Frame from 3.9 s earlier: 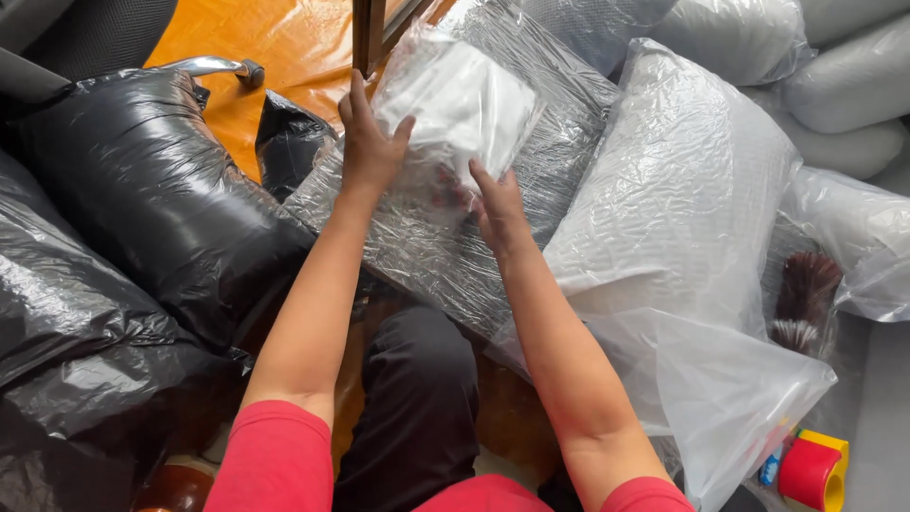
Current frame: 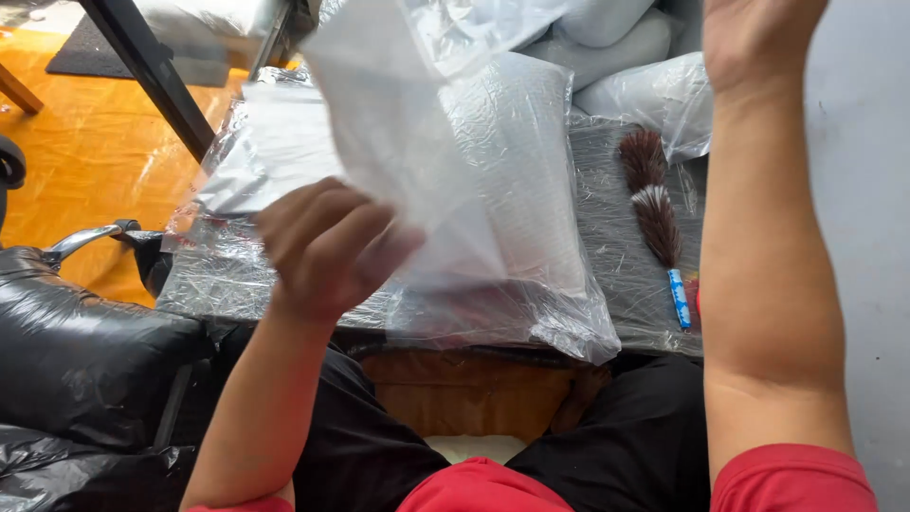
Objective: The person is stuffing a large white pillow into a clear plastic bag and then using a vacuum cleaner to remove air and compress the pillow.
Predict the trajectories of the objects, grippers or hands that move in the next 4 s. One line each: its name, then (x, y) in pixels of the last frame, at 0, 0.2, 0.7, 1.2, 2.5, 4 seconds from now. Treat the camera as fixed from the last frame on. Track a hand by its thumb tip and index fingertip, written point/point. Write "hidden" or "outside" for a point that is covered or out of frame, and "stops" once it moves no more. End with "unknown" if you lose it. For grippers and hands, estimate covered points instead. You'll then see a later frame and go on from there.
large white pillow in clear wrap: (500, 178) (500, 178) (488, 180) (500, 195) (765, 340) hidden
large translucent plastic bag: (398, 128) (449, 96) (415, 112) (393, 129) (426, 155) (479, 174)
left hand: (410, 228)/(375, 228) (460, 183)/(460, 176) (455, 189)/(445, 175) (423, 173)/(423, 153) (529, 190)/(523, 187) (438, 154)/(432, 149)

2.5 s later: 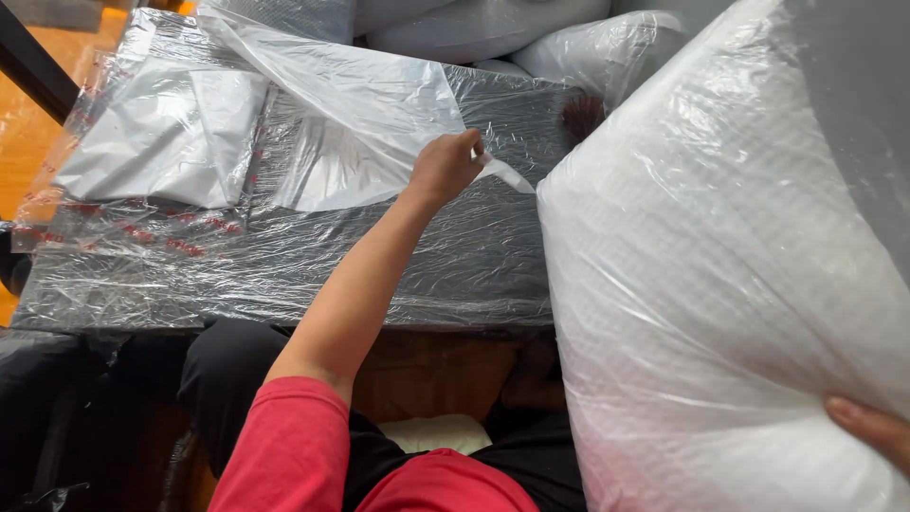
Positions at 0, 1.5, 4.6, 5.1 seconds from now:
large translucent plastic bag: (367, 121) (428, 140) (404, 134) (405, 137)
left hand: (482, 156)/(476, 153) (377, 121)/(371, 114) (457, 194)/(435, 185) (447, 193)/(437, 193)

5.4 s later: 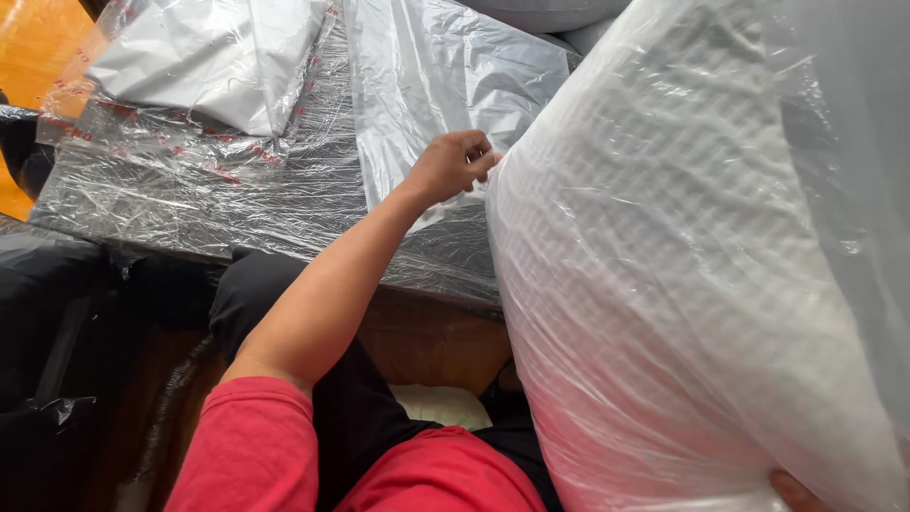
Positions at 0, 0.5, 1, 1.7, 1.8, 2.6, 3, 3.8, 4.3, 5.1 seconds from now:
large white pillow in clear wrap: hidden (647, 283) (657, 246) (545, 272) (532, 283) (447, 276) (442, 286) (454, 273) (464, 297) (477, 270)
large translucent plastic bag: (441, 92) (447, 92) (388, 59) (429, 90) (498, 61) (453, 46) (449, 41) (481, 116) (490, 138) (489, 171)
left hand: (495, 157)/(487, 162) (479, 60)/(463, 70) (492, 60)/(480, 68) outside/(474, 13) outside/(471, 4) (388, 149)/(387, 138) (394, 146)/(399, 139) (341, 213)/(347, 215) (395, 227)/(368, 228) (379, 333)/(372, 308)

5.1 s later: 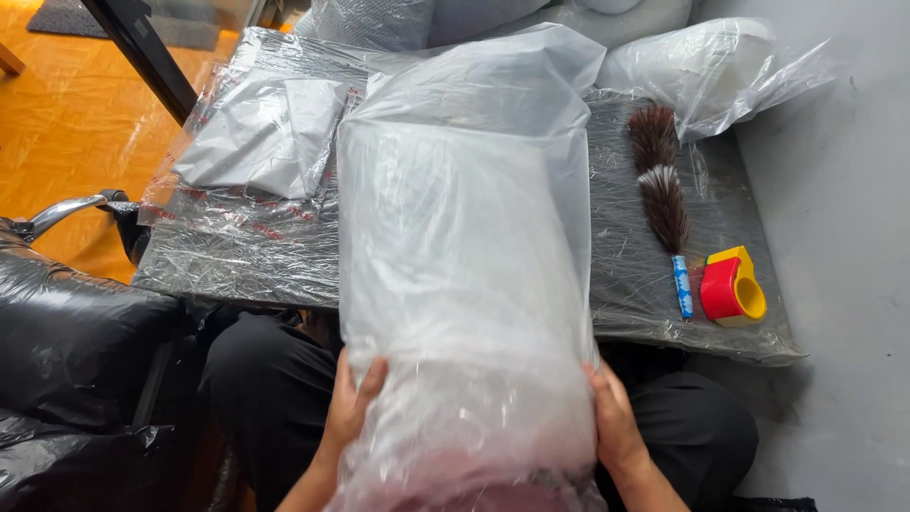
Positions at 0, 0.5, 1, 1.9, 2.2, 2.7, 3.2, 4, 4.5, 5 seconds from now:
large white pillow in clear wrap: (466, 296) (491, 255) (488, 178) (490, 161) (495, 148) (504, 149) (494, 152) (462, 113) (457, 138) (452, 164)
large translucent plastic bag: (466, 206) (496, 212) (489, 157) (495, 180) (497, 169) (503, 177) (494, 183) (453, 149) (447, 178) (457, 208)
left hand: (378, 360)/(375, 339) (394, 291)/(399, 291) (379, 241)/(381, 224) (413, 277)/(373, 220) (415, 289)/(388, 226) (415, 283)/(389, 221) (447, 255)/(418, 250) (528, 222)/(522, 162) (536, 303)/(538, 261) (443, 359)/(397, 252)
right hand: (591, 366)/(573, 344) (595, 347)/(600, 312) (544, 311)/(589, 265) (601, 254)/(643, 213) (559, 261)/(569, 284) (563, 292)/(574, 271) (556, 273)/(616, 250) (519, 296)/(510, 297) (547, 331)/(541, 328) (597, 297)/(593, 286)

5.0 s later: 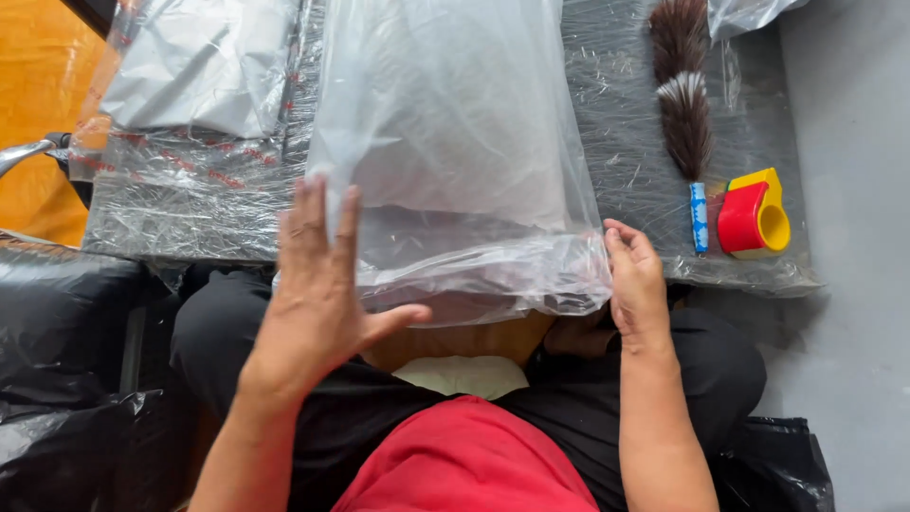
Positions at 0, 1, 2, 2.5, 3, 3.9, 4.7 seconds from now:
large translucent plastic bag: (448, 142) (435, 151) (432, 142) (445, 107) (428, 127) (470, 162) (453, 162)
left hand: (432, 325)/(369, 211) (368, 290)/(335, 235) (389, 254)/(398, 252) (427, 235)/(433, 192) (404, 374)/(410, 356) (507, 367)/(514, 331) (514, 317)/(524, 280)
right hand: (607, 241)/(603, 227) (519, 286)/(512, 274) (476, 284)/(468, 255) (464, 236)/(470, 193) (638, 335)/(609, 325) (575, 309)/(578, 320) (534, 343)/(559, 327)

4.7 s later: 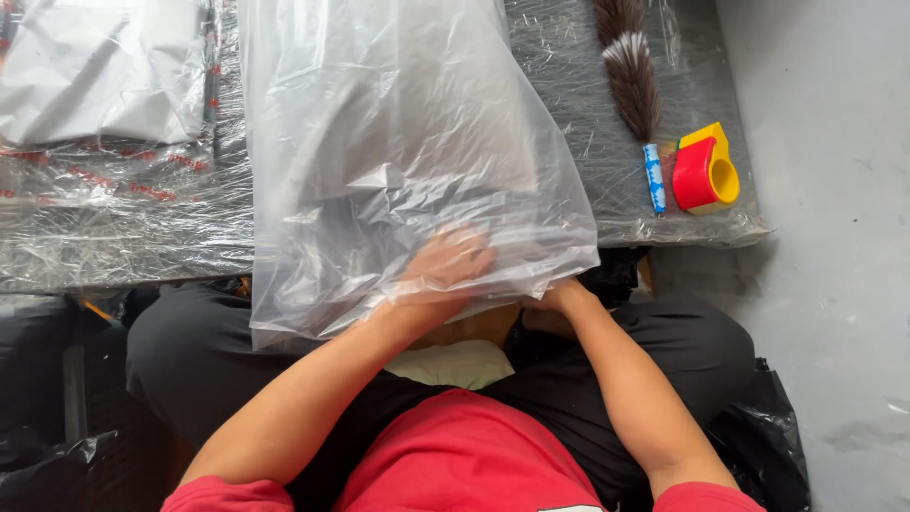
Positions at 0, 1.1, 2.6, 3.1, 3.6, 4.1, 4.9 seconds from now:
gray vacuum hose nozzle: hidden (539, 299) (541, 264) (531, 258) stops
left hand: (485, 297)/(492, 259) (481, 285)/(485, 227) (465, 266)/(495, 248) (472, 280)/(494, 242) (472, 260)/(497, 243) (466, 256)/(503, 240) (512, 261)/(503, 233)
right hand: (509, 319)/(532, 299) (529, 335)/(534, 307) (540, 271)/(543, 229) (538, 270)/(539, 224) (537, 273)/(538, 231) (525, 273)/(527, 241) (535, 263)/(541, 241)

